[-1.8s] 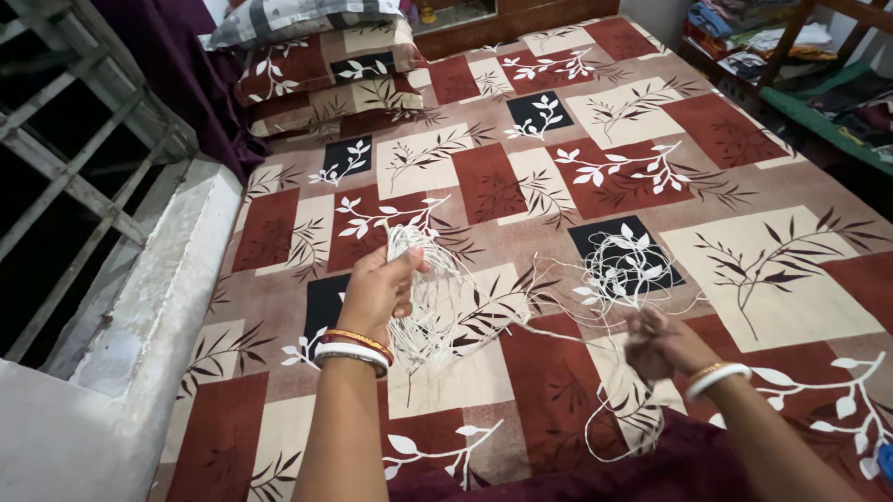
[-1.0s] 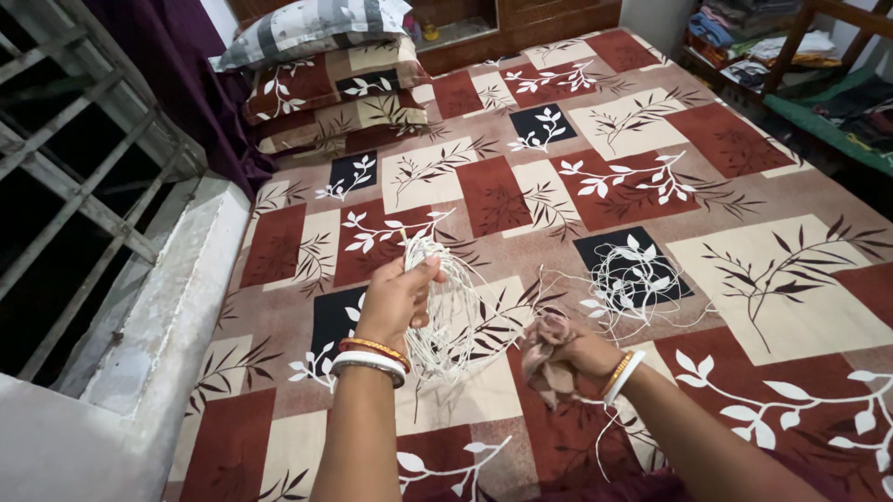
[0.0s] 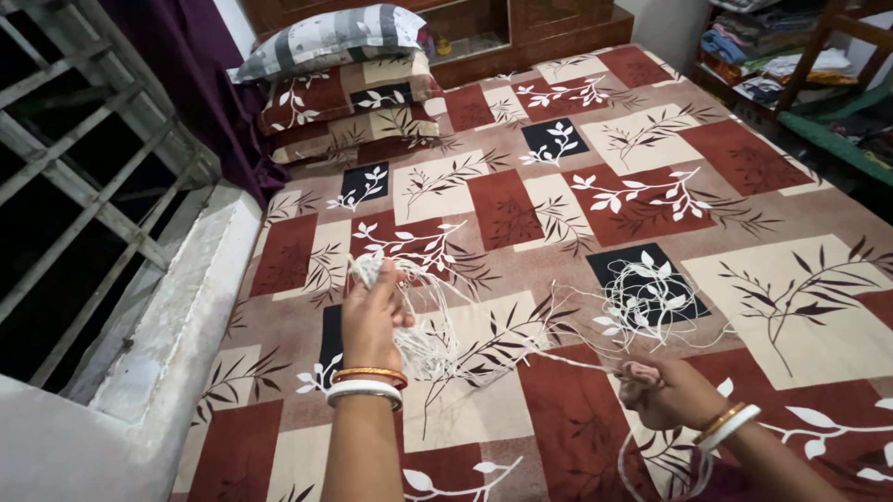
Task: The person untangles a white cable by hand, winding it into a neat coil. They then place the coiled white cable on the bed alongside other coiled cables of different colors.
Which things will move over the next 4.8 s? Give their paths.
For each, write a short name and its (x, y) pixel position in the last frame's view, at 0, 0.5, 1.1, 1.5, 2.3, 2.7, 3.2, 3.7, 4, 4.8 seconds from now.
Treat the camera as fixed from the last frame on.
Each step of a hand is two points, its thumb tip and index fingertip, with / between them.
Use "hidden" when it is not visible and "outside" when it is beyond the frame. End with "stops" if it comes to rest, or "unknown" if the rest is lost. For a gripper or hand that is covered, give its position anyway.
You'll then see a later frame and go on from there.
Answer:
white cable bundle: (414, 318) (458, 331) (499, 381) (493, 404) (455, 411) (454, 421) (436, 412) (441, 416) (443, 418) (432, 421)
pinkish-brown cloth rag: (636, 381) (615, 398) (526, 361) (534, 387) (547, 444) (596, 445) (583, 373) (535, 439) (553, 440) (633, 441)
left hand: (387, 263)/(397, 283) (462, 290)/(461, 301) (496, 345)/(523, 363) (494, 386)/(503, 402) (453, 393)/(465, 406) (443, 391)/(454, 406) (444, 398)/(453, 408) (441, 400)/(452, 404) (446, 398)/(456, 408) (416, 396)/(426, 405)
right hand: (641, 389)/(619, 373) (620, 410)/(587, 385) (525, 378)/(507, 335) (528, 400)/(521, 370) (542, 451)/(527, 427) (608, 455)/(579, 430) (580, 357)/(563, 350) (531, 455)/(512, 433) (544, 454)/(532, 446) (630, 443)/(607, 434)

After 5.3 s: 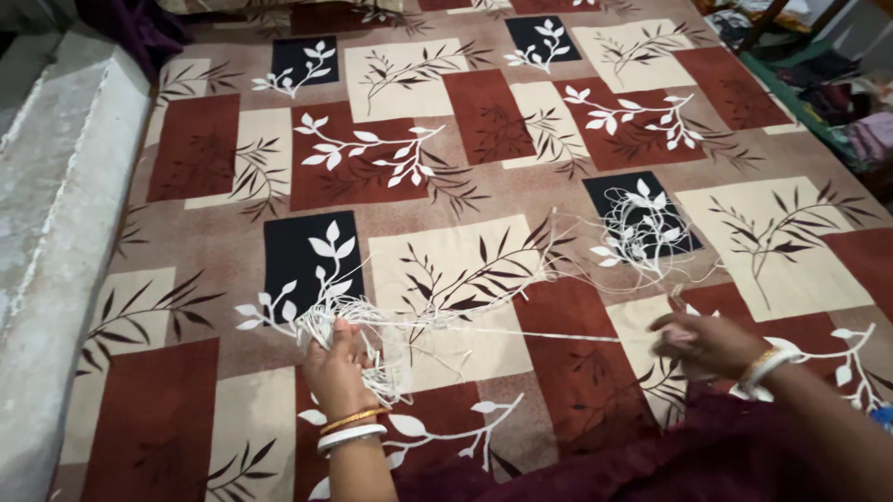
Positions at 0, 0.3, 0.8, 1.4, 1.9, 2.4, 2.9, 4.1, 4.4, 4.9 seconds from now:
white cable bundle: (360, 339) (400, 333) (399, 345) (375, 339) (374, 334) (402, 340) (441, 335) (322, 354) (328, 355) (314, 359)
pinkish-brown cloth rag: (675, 342) (759, 302) (554, 339) (554, 360) (606, 359) (593, 386) (492, 320) (605, 392) (644, 342) (645, 322)
left hand: (339, 318)/(344, 323) (384, 309)/(393, 318) (387, 320)/(398, 330) (351, 315)/(362, 325) (328, 313)/(345, 323) (387, 304)/(397, 316) (455, 312)/(465, 322) (278, 339)/(298, 351) (279, 339)/(297, 351) (249, 358)/(272, 361)
right hand: (668, 356)/(654, 333) (755, 316)/(743, 302) (557, 347)/(525, 319) (551, 361)/(532, 355) (604, 360)/(587, 358) (588, 407)/(568, 380) (497, 344)/(474, 303) (605, 409)/(587, 385) (638, 344)/(624, 324) (636, 317)/(620, 310)

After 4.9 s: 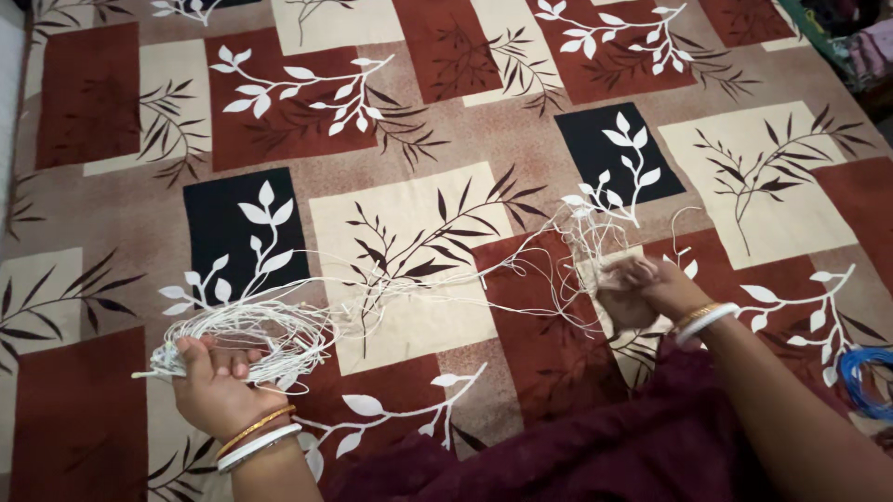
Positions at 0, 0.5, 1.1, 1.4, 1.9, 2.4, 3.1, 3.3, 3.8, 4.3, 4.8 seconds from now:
white cable bundle: (255, 342) (236, 355) (206, 385) (249, 347) (284, 344) (317, 331) (304, 341) (262, 347) (285, 337) (415, 318) (490, 355)
pinkish-brown cloth rag: (628, 289) (660, 258) (851, 190) (754, 227) (441, 278) (438, 382) (503, 372) (535, 364) (580, 347) (525, 368) (521, 285)
left hand: (176, 344)/(206, 346) (146, 371)/(173, 369) (112, 422)/(146, 402) (175, 345)/(199, 340) (233, 318)/(255, 342) (281, 290)/(294, 307) (244, 309)/(257, 321) (192, 331)/(216, 337) (242, 306)/(262, 322) (439, 294)/(441, 305) (496, 298)/(496, 321)
right hand: (619, 283)/(602, 274) (645, 254)/(655, 230) (679, 267)/(680, 246) (697, 252)/(692, 230) (454, 266)/(440, 254) (440, 348)/(407, 362) (496, 384)/(469, 353) (538, 373)/(516, 349) (595, 371)/(578, 349) (536, 394)/(521, 376) (530, 303)/(521, 279)

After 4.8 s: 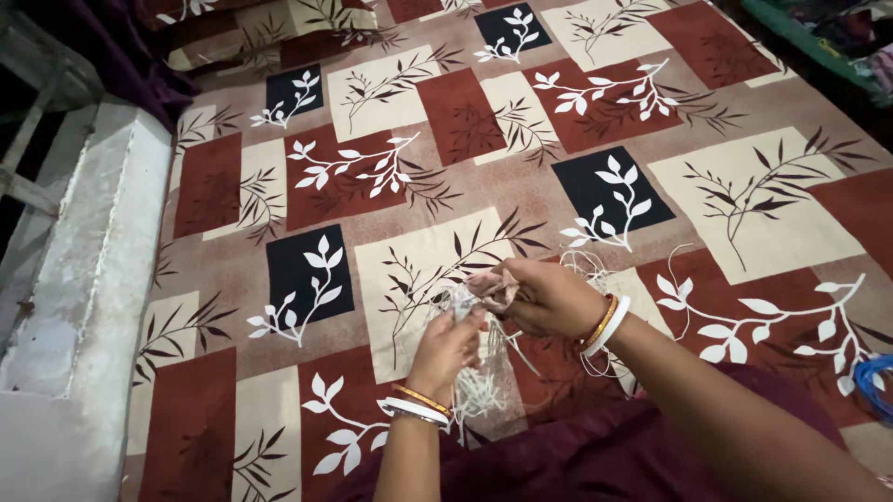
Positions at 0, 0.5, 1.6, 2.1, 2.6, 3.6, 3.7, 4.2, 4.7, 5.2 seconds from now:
white cable bundle: (474, 349) (372, 320) (296, 369) (287, 363) (294, 364) (240, 389) (241, 395) (325, 342) (367, 304) (264, 289)
pinkish-brown cloth rag: (494, 290) (534, 332) (653, 304) (669, 245) (485, 348) (745, 213) (765, 189) (614, 249) (464, 357) (610, 330)
left hand: (478, 304)/(481, 324) (339, 285)/(350, 302) (231, 370)/(254, 374) (221, 364)/(248, 371) (240, 359)/(262, 369) (167, 434)/(194, 423) (165, 436)/(191, 426) (272, 321)/(293, 339) (331, 262)/(343, 287) (186, 245)/(211, 269)
right hand: (502, 305)/(493, 285) (536, 339)/(521, 315) (654, 274)/(642, 285) (661, 223)/(661, 220) (465, 334)/(485, 295) (717, 173)/(719, 189) (731, 156)/(736, 171) (611, 222)/(608, 230) (445, 357)/(432, 353) (592, 320)/(582, 318)

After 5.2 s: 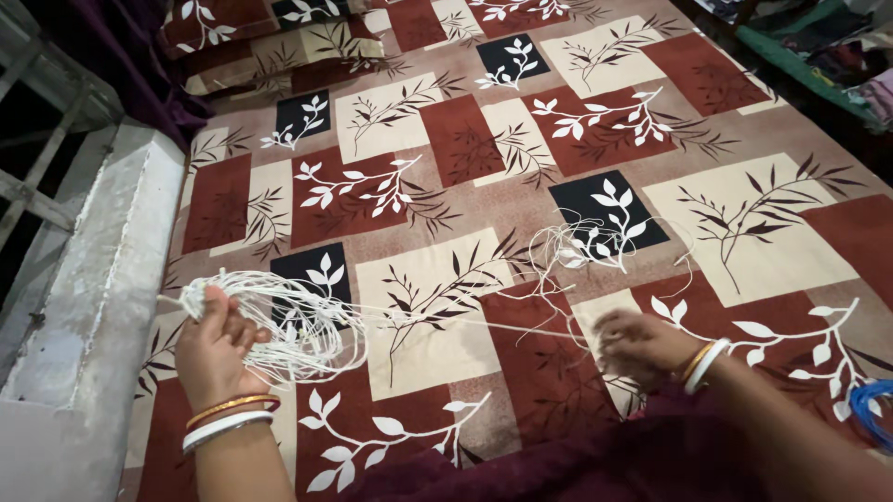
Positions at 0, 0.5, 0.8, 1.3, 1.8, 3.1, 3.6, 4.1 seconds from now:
white cable bundle: (279, 325) (223, 327) (207, 344) (292, 323) (357, 314) (356, 313) (457, 340) (436, 335)
pinkish-brown cloth rag: (621, 356) (679, 397) (722, 315) (690, 284) (467, 362) (547, 339) (486, 295) (575, 273)
left hand: (206, 286)/(229, 307) (124, 304)/(154, 316) (91, 332)/(121, 344) (239, 283)/(260, 301) (311, 266)/(322, 296) (361, 286)/(361, 292) (452, 291)/(472, 314) (412, 287)/(419, 312)
right hand: (602, 346)/(592, 344) (664, 405)/(658, 401) (709, 322)/(690, 313) (664, 277)/(657, 275) (451, 365)/(435, 365) (552, 351)/(530, 333) (493, 308)/(482, 281) (574, 272)/(557, 245)

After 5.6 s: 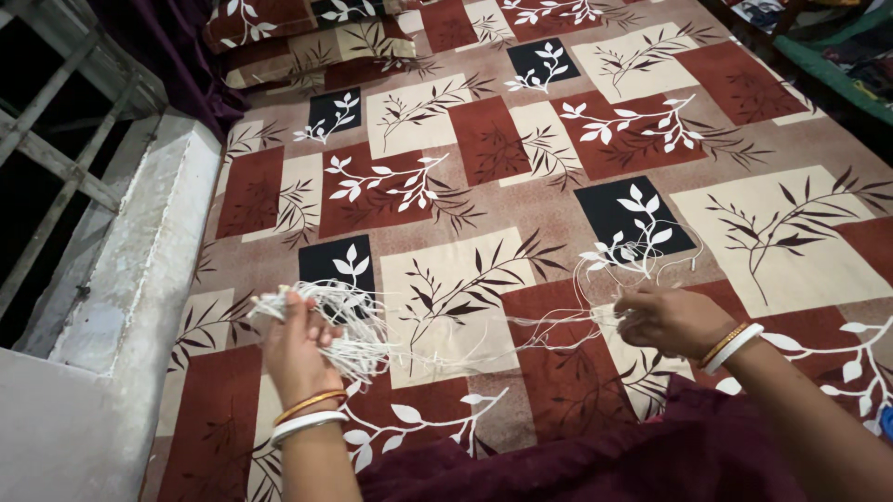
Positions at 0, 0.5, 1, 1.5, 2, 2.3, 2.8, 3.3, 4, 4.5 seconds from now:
white cable bundle: (338, 328) (445, 328) (476, 341) (330, 317) (377, 363) (337, 379) (362, 389) (421, 388) (403, 383) (373, 379)
pinkish-brown cloth rag: (632, 321) (534, 327) (516, 314) (597, 334) (513, 395) (572, 371) (634, 314) (658, 323) (520, 428) (556, 373)
left hand: (289, 295)/(310, 310) (431, 291)/(440, 309) (473, 303)/(461, 323) (288, 279)/(294, 303) (325, 349)/(333, 377) (282, 359)/(295, 375) (310, 360)/(314, 378) (391, 349)/(394, 366) (362, 347)/(369, 373) (326, 349)/(336, 367)
right hand: (624, 336)/(618, 310) (535, 347)/(520, 316) (509, 323)/(510, 303) (584, 335)/(584, 327) (479, 384)/(465, 346) (551, 367)/(558, 365) (618, 294)/(617, 301) (668, 289)/(651, 294) (505, 430)/(502, 419) (552, 366)/(547, 339)

